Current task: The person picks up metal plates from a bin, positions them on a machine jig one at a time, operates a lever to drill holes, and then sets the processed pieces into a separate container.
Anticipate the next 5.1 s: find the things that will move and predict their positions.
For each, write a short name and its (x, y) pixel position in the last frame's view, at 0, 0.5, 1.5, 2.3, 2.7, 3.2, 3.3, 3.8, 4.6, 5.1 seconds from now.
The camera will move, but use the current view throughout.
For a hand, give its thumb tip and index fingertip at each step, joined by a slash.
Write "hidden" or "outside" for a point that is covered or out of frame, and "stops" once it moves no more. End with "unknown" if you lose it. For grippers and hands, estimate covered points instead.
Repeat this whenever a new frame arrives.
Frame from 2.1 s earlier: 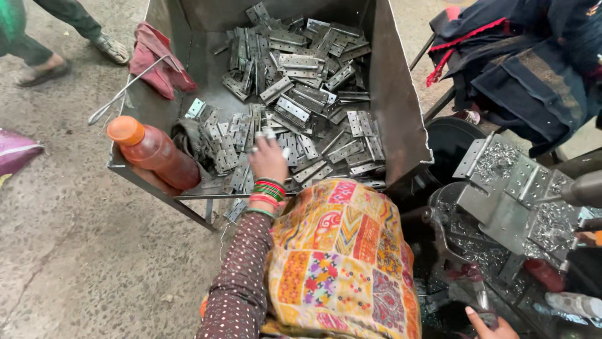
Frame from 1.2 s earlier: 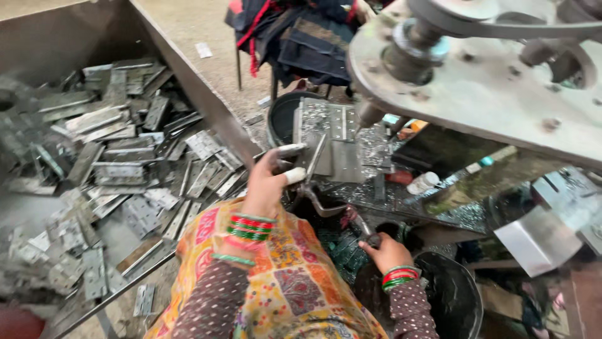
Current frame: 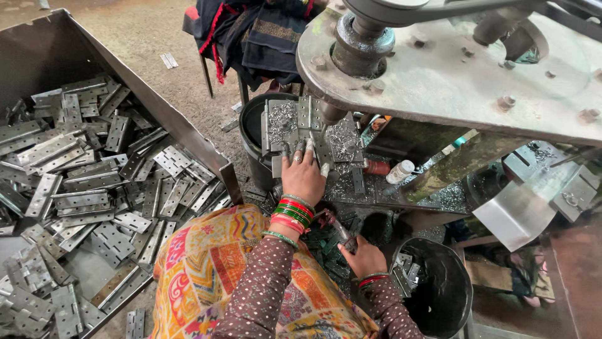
steel hinge plate: (314, 147) (314, 148) (312, 139) (310, 131) (312, 133) (313, 132) (314, 127) (308, 129) (309, 122) (312, 140)
left hand: (322, 173)/(314, 161) (321, 176)/(314, 170) (317, 159)/(312, 159) (312, 155)/(311, 157) (312, 159)/(311, 160) (315, 158)/(312, 162) (314, 151)/(314, 153) (309, 156)/(307, 157) (312, 148)/(309, 152) (320, 164)/(314, 169)

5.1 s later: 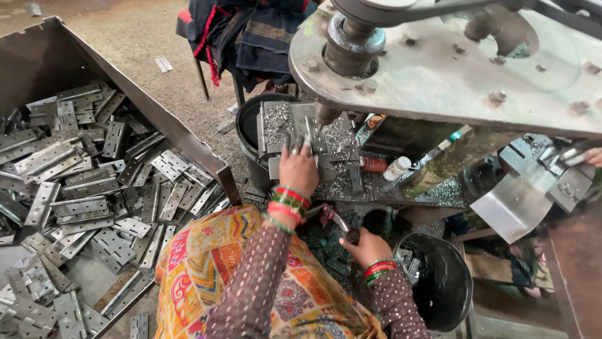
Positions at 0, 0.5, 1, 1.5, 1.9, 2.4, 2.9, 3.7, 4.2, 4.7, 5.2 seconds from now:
drill press lever handle: (340, 223) (339, 218) (338, 220) (339, 221) (339, 232) (340, 228) (339, 225) (337, 228) (365, 217) stops
steel hinge plate: (308, 135) (309, 157) (299, 153) (307, 149) (311, 147) (309, 139) (306, 131) (305, 114) (314, 116) stops
left hand: (317, 158)/(311, 163) (319, 176)/(319, 165) (302, 164)/(280, 147) (315, 171)/(309, 156) (316, 167)/(309, 162) (313, 158)/(310, 155) (308, 150)/(306, 148) (307, 149)/(304, 152) (262, 218)/(258, 201) (246, 209)/(242, 196) (252, 209)/(250, 197)
right hand: (341, 241)/(357, 238) (339, 236)/(356, 233) (339, 239)/(356, 233) (338, 238)/(357, 236) (336, 242)/(350, 241) (337, 244)/(352, 241) (339, 244)/(354, 243) (333, 241)/(347, 240) outside/(272, 302) (241, 312)/(240, 270) (234, 320)/(232, 282)

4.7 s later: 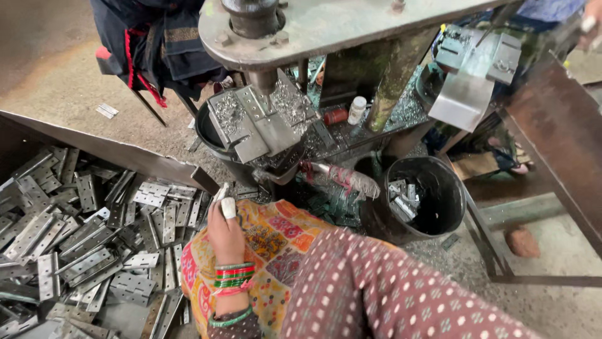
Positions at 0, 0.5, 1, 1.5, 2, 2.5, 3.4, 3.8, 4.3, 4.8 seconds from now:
drill press lever handle: (339, 174) (339, 174) (339, 174) (339, 174) (339, 174) (339, 174) (337, 179) (328, 178) (326, 179) (330, 198)
steel hinge plate: hidden hidden hidden hidden hidden hidden (99, 276) (266, 136) (279, 136) (271, 131)
left hand: (227, 208)/(220, 199) (232, 205)/(226, 196) (234, 206)/(228, 198) (234, 207)/(229, 200) (219, 205)/(208, 196) outside (99, 291)/(88, 282) (270, 151)/(265, 142) (295, 153)/(284, 150) (283, 151)/(277, 148)
right hand: (242, 284)/(230, 252) (237, 293)/(226, 264) (246, 295)/(235, 270) (269, 297)/(257, 279) (303, 334)/(288, 329) (320, 223)/(316, 221) (342, 192)/(351, 172) (337, 194)/(345, 174) (334, 196)/(349, 182) (332, 210)/(346, 205)

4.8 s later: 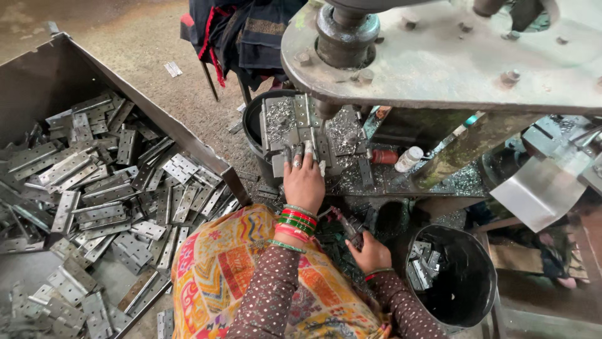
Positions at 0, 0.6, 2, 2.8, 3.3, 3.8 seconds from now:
drill press lever handle: (348, 227) (346, 229) (347, 216) stops
steel hinge plate: (313, 145) (308, 135) (310, 132) (309, 150) (311, 154) (315, 163)
left hand: (318, 169)/(313, 164) (312, 158)/(308, 156) (314, 166)/(312, 171) (325, 174)/(320, 166) (321, 184)/(300, 163) (313, 191)/(302, 172)

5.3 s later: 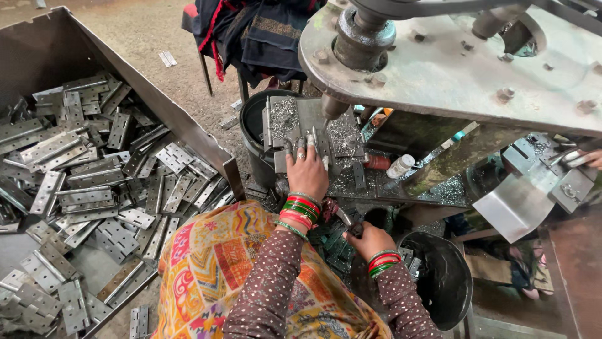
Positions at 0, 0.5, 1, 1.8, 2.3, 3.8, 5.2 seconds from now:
steel hinge plate: (315, 145) (316, 144) (316, 135) (312, 118) (307, 109) stops
steel hinge plate: hidden hidden hidden hidden hidden (139, 217) (313, 137)
left hand: (320, 165)/(313, 155) (321, 164)/(314, 156) (317, 157)/(314, 156) (316, 149)/(314, 150) (262, 178)/(257, 169) (153, 218)/(139, 215) (319, 164)/(314, 157)

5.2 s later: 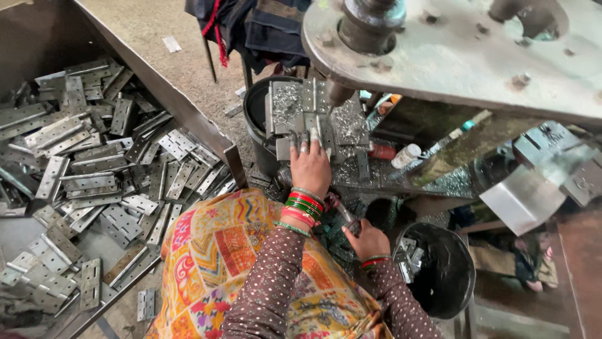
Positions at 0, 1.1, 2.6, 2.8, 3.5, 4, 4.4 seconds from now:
steel hinge plate: (317, 130) (317, 127) (316, 130) (327, 169) (312, 153) (318, 140) (316, 137)
left hand: (323, 157)/(318, 150) (322, 148)/(316, 148) (317, 164)/(315, 168) (328, 189)/(323, 175) (327, 166)/(313, 145) (327, 158)/(316, 152) (319, 160)/(314, 148)

